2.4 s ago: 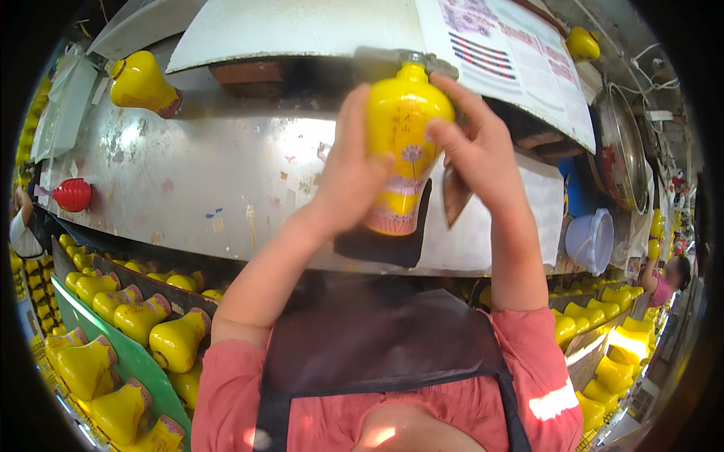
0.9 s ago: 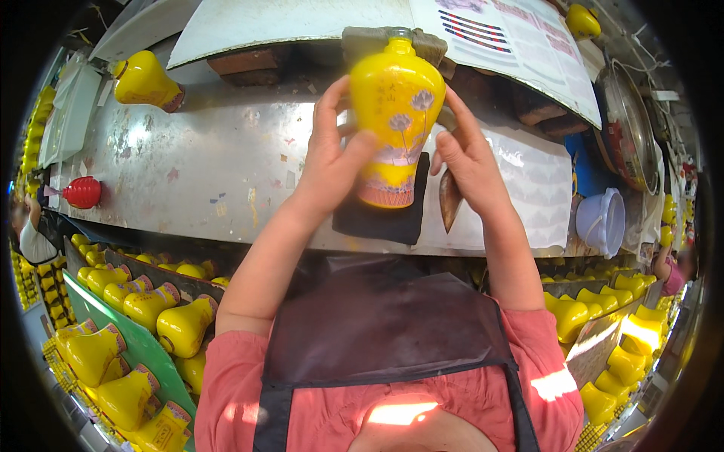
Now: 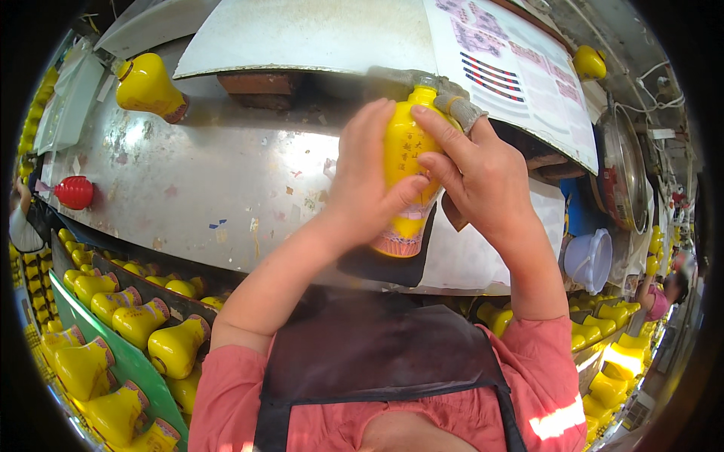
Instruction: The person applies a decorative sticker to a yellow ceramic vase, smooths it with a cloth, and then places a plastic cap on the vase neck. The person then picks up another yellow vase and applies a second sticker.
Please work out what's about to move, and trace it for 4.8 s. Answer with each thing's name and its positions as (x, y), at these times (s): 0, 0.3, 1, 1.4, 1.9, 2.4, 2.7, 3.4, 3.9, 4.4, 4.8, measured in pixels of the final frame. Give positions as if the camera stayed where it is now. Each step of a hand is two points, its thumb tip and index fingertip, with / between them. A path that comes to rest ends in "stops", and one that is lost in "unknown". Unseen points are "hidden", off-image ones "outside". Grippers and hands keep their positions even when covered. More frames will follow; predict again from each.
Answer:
flat brown scraper: (454, 211) (454, 220) (486, 127) (439, 120) (400, 242) (459, 226) (430, 248) (435, 244) (446, 216) (470, 156) (443, 143)
left hand: (422, 181)/(386, 107) (428, 184)/(387, 106) (426, 184)/(391, 108) (423, 177)/(387, 99) (404, 124)/(398, 99) (401, 167)/(384, 107) (407, 197)/(399, 124) (414, 190)/(398, 117) (412, 194)/(387, 111) (415, 195)/(382, 111) (411, 181)/(365, 102)
right hand: (429, 160)/(421, 115) (433, 172)/(411, 131) (491, 85)/(471, 84) (451, 105)/(445, 84) (423, 258)/(406, 259) (461, 200)/(456, 179) (416, 194)/(444, 146) (419, 189)/(445, 131) (429, 153)/(448, 112) (468, 112)/(455, 113) (456, 167)/(450, 153)

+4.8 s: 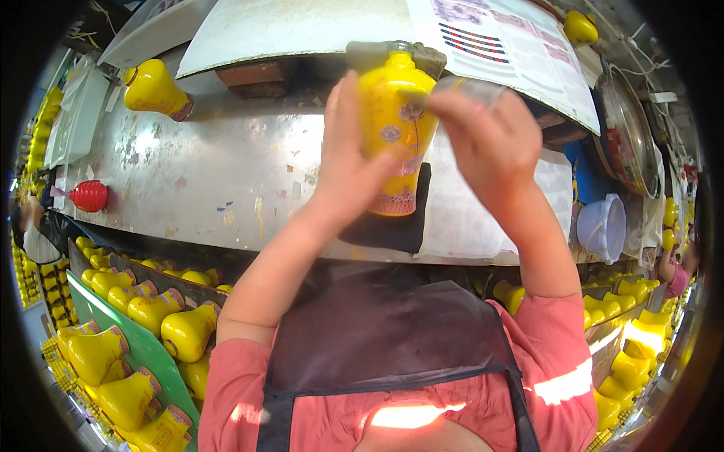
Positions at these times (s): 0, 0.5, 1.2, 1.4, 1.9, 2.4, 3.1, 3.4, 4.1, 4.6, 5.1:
flat brown scraper: (421, 101) (419, 138) (444, 126) (429, 125) (430, 185) (436, 219) (434, 215) (432, 210) (426, 209) (449, 179) (393, 181)
left hand: (400, 144)/(348, 76) (375, 101)/(355, 74) (409, 166)/(341, 95) (410, 161)/(345, 93) (359, 122)/(374, 92) (368, 152)/(349, 106) (366, 148)/(352, 105) (386, 148)/(359, 103) (379, 152)/(355, 110) (378, 157)/(351, 109) (347, 139)/(350, 110)
right hand: (439, 124)/(427, 108) (445, 162)/(434, 149) (437, 131)/(455, 106) (431, 123)/(446, 97) (440, 188)/(440, 179) (413, 162)/(422, 123) (406, 159)/(418, 121) (405, 149)/(417, 119) (401, 153)/(424, 118) (452, 125)/(438, 119) (395, 221)/(378, 209)

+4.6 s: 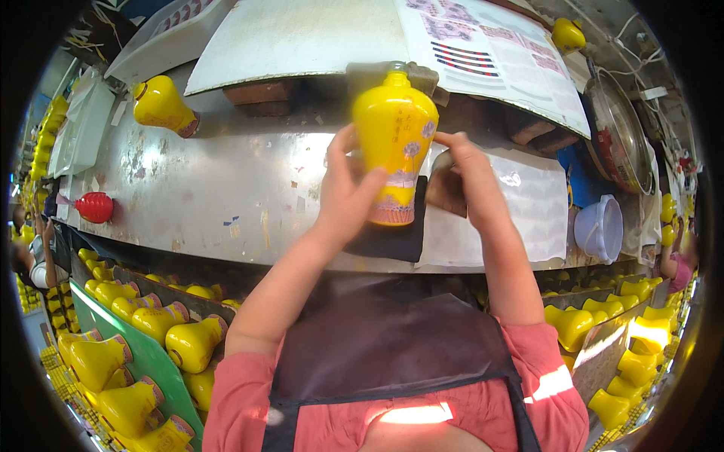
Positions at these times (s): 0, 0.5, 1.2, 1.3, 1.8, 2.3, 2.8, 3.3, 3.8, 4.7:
flat brown scraper: (446, 190) (393, 192) (423, 94) (435, 87) (390, 186) (426, 191) (438, 141) (441, 135) (439, 87) (434, 135)
left hand: (378, 172)/(351, 127) (349, 155)/(350, 128) (397, 145)/(362, 94) (408, 131)/(375, 86) (373, 89)/(377, 84) (369, 86)/(382, 85) (370, 101)/(378, 84) (385, 137)/(347, 91) (406, 161)/(347, 94) (367, 126)/(368, 101)
right hand: (447, 139)/(434, 134) (396, 230)/(379, 219) (423, 111)/(424, 79) (434, 91)/(437, 64) (411, 200)/(400, 194) (422, 192)/(420, 178) (436, 146)/(448, 133) (435, 135)/(451, 116) (434, 99)/(440, 81) (430, 134)/(452, 115)

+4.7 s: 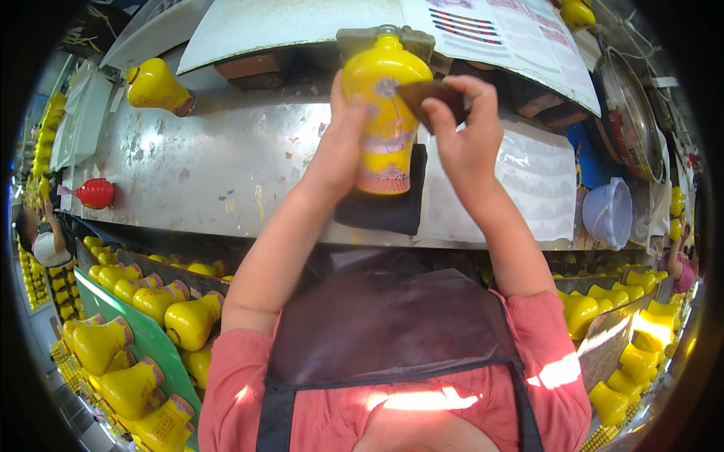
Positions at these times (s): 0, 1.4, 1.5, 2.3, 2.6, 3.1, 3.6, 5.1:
flat brown scraper: (431, 101) (447, 110) (445, 115) (401, 188) (401, 165) (419, 150) (400, 177) (471, 119)
left hand: (359, 91)/(362, 68) (345, 76)/(362, 61) (345, 77)/(363, 61) (328, 71)/(385, 61) (328, 75)/(377, 60) (297, 77)/(355, 63) (284, 78)/(353, 66) (349, 74)/(347, 62)
right hand: (428, 100)/(450, 80) (447, 102)/(464, 86) (446, 110)/(463, 92) (400, 192)/(412, 195) (412, 177)/(408, 176) (434, 161)/(432, 152) (418, 188)/(412, 184) (479, 83)/(463, 75)

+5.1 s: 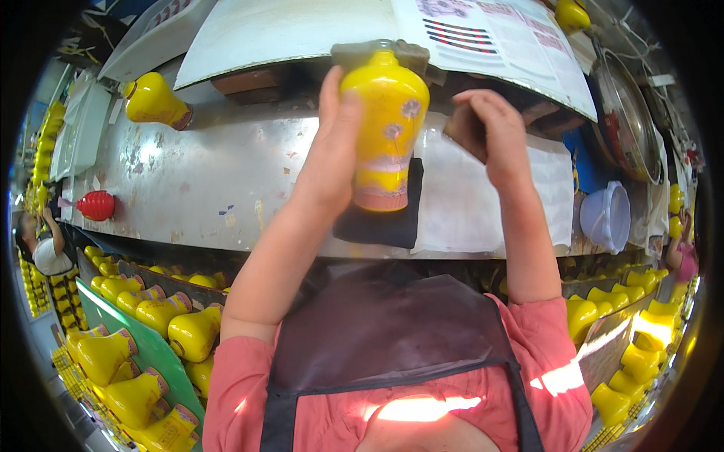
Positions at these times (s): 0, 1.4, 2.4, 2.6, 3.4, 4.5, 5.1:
flat brown scraper: (466, 131) (430, 206) (440, 154) (437, 160) (448, 166) (453, 170) (490, 120)
left hand: (343, 92)/(342, 77) (339, 91)/(342, 72) (403, 136)/(347, 72) (401, 126)/(353, 73) (357, 81)/(365, 69) (390, 124)/(342, 81) (393, 139)/(337, 86)
right hand: (474, 95)/(458, 87) (410, 155)/(429, 104) (421, 92)/(414, 72) (413, 114)/(397, 81) (417, 109)/(413, 80) (436, 109)/(432, 93) (495, 72)/(488, 63)

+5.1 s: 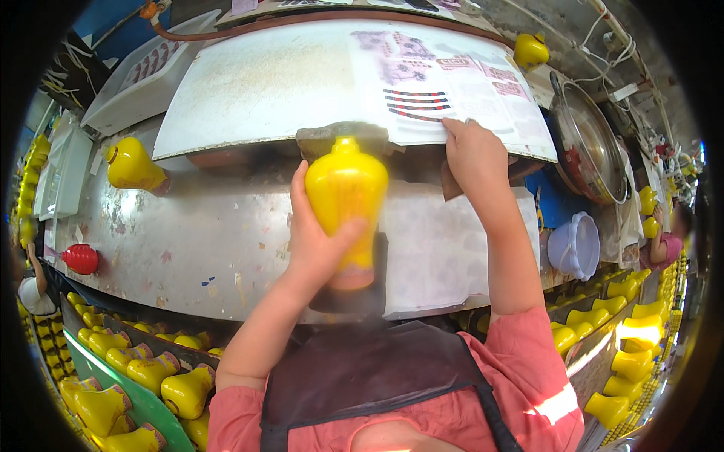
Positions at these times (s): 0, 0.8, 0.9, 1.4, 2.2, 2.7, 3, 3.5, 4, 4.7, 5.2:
yellow vase with flower decals: (346, 208) (349, 206) (349, 207) (350, 205) (342, 217) (352, 212) (358, 238) (357, 249) (358, 246) (358, 250) (356, 255)
flat brown scraper: (450, 182) (429, 210) (429, 214) (438, 182) (448, 210) (407, 211) (427, 258) (419, 275) (418, 269) (427, 268) (430, 274)
narrow red and dark decal strip: (416, 116) (404, 119) (409, 124) (410, 123) (361, 149) (358, 154) (372, 190) (370, 210) (369, 207) (364, 208) (366, 217)
left hand: (357, 218)/(304, 165) (358, 217)/(305, 162) (358, 216)/(306, 162) (355, 214)/(306, 160) (330, 155)/(340, 160) (334, 152)/(328, 157) (338, 192)/(336, 190) (336, 213)/(333, 211) (337, 201)/(335, 200) (338, 207)/(333, 200) (339, 214)/(334, 206)
right hand: (454, 134)/(447, 124) (435, 162)/(428, 139) (436, 165)/(436, 148) (435, 137)/(426, 148) (390, 141)/(392, 154) (382, 152)/(385, 161) (402, 184)/(405, 188) (404, 209)/(408, 210) (398, 201)/(404, 201) (386, 206)/(376, 189) (381, 221)/(379, 194)

